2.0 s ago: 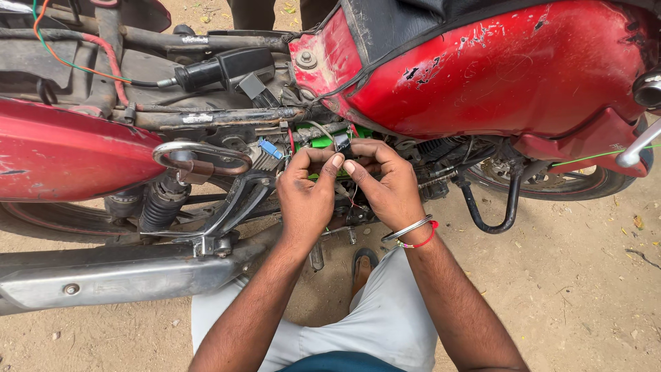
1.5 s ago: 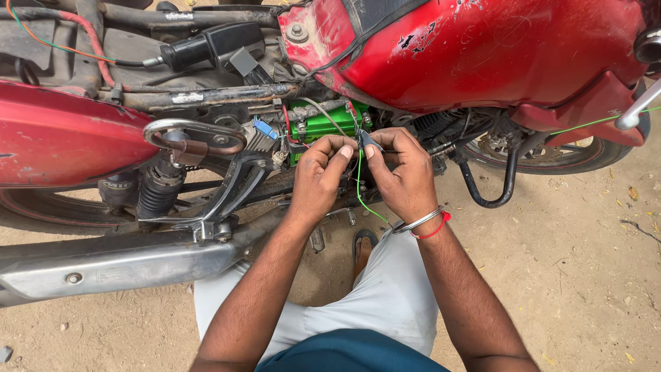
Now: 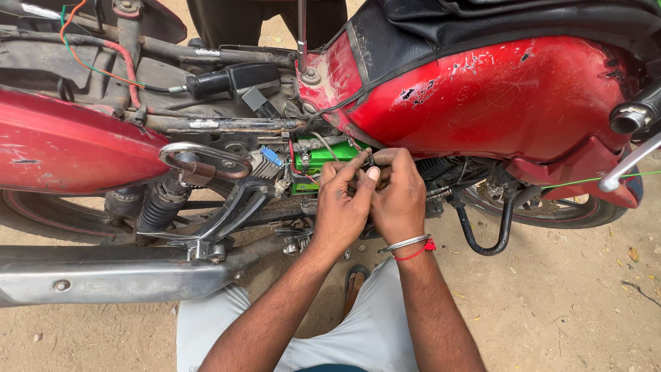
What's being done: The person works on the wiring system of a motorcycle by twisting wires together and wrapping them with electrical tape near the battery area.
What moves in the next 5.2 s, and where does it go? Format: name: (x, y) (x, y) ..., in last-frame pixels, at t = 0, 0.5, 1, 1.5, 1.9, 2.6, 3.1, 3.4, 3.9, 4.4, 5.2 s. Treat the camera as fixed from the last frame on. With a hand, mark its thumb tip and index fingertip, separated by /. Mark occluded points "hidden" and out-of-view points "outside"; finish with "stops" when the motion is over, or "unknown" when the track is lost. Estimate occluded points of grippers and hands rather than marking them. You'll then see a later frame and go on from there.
black electrical tape roll: (373, 165) (374, 178) (367, 180) (368, 195) (373, 211) (399, 235) (361, 255) (352, 252) (336, 245) (347, 225) hidden
short green wire: hidden (358, 215) (358, 218) (350, 220) (363, 202) (341, 226) (339, 218) (334, 210) (330, 204) (332, 197) hidden
left hand: (369, 174)/(367, 153) (362, 171)/(363, 167) (344, 163)/(349, 164) (354, 179)/(352, 177) (371, 182)/(362, 184) (328, 205)/(326, 193) (339, 259)/(339, 255) (313, 260)/(310, 257) (285, 259)/(276, 239) (274, 218)/(273, 215) (276, 189)/(269, 190)
right hand: (359, 174)/(376, 164) (364, 192)/(378, 182) (382, 192)/(384, 166) (371, 205)/(376, 177) (367, 209)/(378, 215) (387, 223)/(388, 216) (344, 247)/(344, 239) (315, 252)/(310, 234) (309, 248)/(307, 236) (314, 217)/(313, 207) (288, 190)/(285, 176)

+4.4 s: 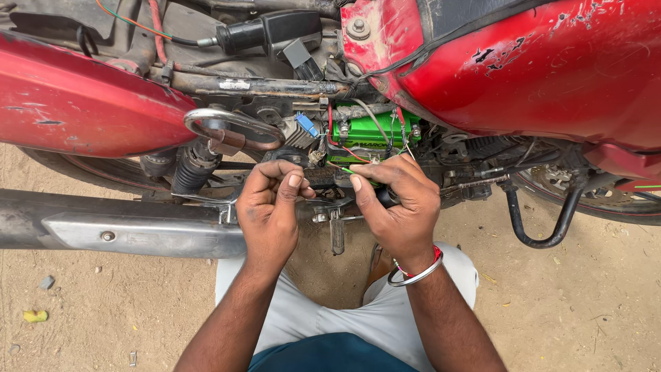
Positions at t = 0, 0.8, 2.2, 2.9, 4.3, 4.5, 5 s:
black electrical tape roll: (387, 195) hidden (351, 161) (351, 166) (352, 173) stops
short green wire: (374, 161) hidden (318, 145) (325, 143) (327, 149) stops
blue wire connector: (308, 125) (308, 125) (302, 130) (299, 120) (302, 140) hidden hidden
left hand: (306, 177)/(305, 174) (310, 145)/(303, 145) (321, 156)/(316, 152) (314, 149)/(317, 133) (312, 156)/(318, 141) (316, 166)/(313, 155) (322, 150)/(314, 151)
right hand: (350, 181)/(351, 170) (323, 147)/(322, 131) (328, 150)/(323, 138) (331, 153)/(330, 141) (333, 159)/(332, 147) stops

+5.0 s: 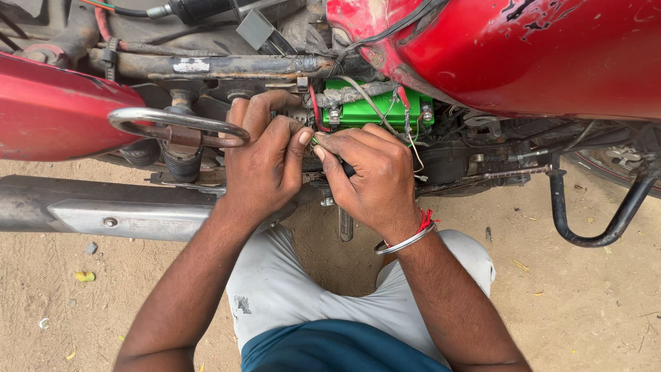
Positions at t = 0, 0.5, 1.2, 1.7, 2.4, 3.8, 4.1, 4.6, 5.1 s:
black electrical tape roll: (348, 168) (353, 167) (348, 167) (350, 165) (350, 162) (331, 185) (344, 199) (336, 200) (340, 223)
short green wire: (315, 142) (320, 139) (312, 141) (314, 138) (314, 137) (327, 137) (333, 132) (323, 130) (340, 140)
blue wire connector: hidden hidden hidden (287, 134) hidden hidden hidden hidden (273, 128)
left hand: (310, 137)/(299, 138) (306, 142)/(304, 134) (304, 146)/(303, 140) (302, 142)/(291, 137) (303, 150)/(299, 140) (284, 142)/(277, 125) (288, 131)/(288, 123) (290, 129)/(286, 124) (328, 245)/(322, 217)
right hand: (320, 152)/(320, 139) (323, 149)/(323, 137) (320, 149)/(320, 136) (321, 147)/(320, 133) (319, 147)/(316, 134) (310, 183)/(296, 129) (322, 171)/(295, 130) (328, 175)/(301, 131) (345, 225)/(359, 163)

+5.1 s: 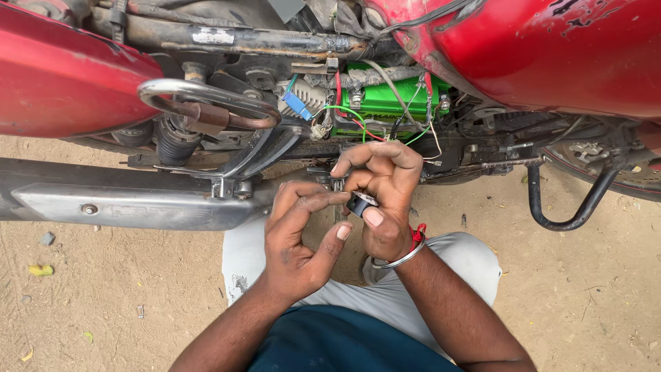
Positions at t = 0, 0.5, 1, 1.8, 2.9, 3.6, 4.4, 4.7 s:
black electrical tape roll: (362, 204) (331, 226) (317, 211) (322, 163) (319, 139) (320, 134) (330, 147) (331, 151)
blue wire connector: (297, 105) (297, 105) (297, 105) (289, 91) hidden hidden (295, 98) hidden
left hand: (346, 227)/(340, 199) (319, 225)/(318, 220) (295, 204)/(292, 204) (316, 122)/(320, 92) (300, 111)/(301, 92) (303, 102)/(303, 105) (318, 125)/(314, 109) (329, 117)/(315, 118)
right hand: (368, 206)/(379, 145) (318, 236)/(322, 195) (313, 226)/(328, 221) (330, 143)/(325, 136) (327, 111)/(323, 108) (325, 112)/(319, 107) (332, 125)/(328, 115) (332, 134)/(335, 121)

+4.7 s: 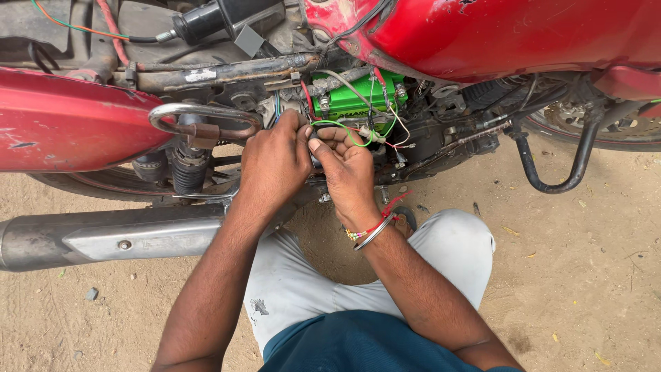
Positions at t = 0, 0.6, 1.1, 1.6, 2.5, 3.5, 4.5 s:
black electrical tape roll: (316, 158) (328, 163) (325, 251) (330, 180) (320, 156) hidden hidden
short green wire: (342, 126) (345, 129) (338, 130) (336, 127) (345, 135) stops
left hand: (308, 129)/(297, 133) (327, 145)/(311, 132) (314, 137)/(296, 136) (318, 134)/(296, 121) (297, 109)/(294, 128) (302, 126)/(294, 127) (303, 135)/(301, 135)
right hand: (314, 143)/(315, 132) (332, 156)/(316, 154) (305, 254)/(314, 260) (329, 147)/(318, 156) (318, 116)/(309, 127) (320, 125)/(310, 134) (318, 135)/(314, 135)

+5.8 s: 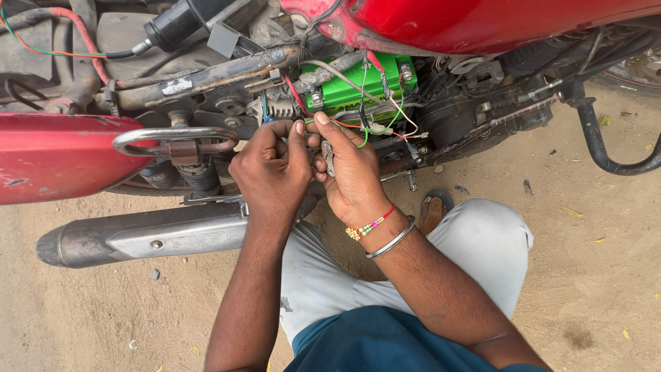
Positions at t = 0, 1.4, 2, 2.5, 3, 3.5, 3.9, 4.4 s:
black electrical tape roll: (327, 158) (346, 138) (345, 135) hidden hidden hidden hidden (321, 186)
short green wire: (349, 130) (339, 135) (353, 142) (345, 140) (345, 142) (345, 141) (345, 142) (330, 130)
left hand: (298, 124)/(294, 133) (302, 128)/(307, 131) (299, 129)/(291, 112) (293, 129)/(285, 137) (283, 108)/(278, 136) (294, 133)/(291, 120) (289, 122)/(282, 116) (291, 130)/(285, 127)
right hand: (324, 118)/(311, 126) (316, 121)/(318, 115) (313, 118)/(314, 119) (314, 121)/(311, 121) (314, 123)/(311, 122) (313, 123)/(309, 123) (314, 122)/(310, 123) (332, 173)/(320, 161)

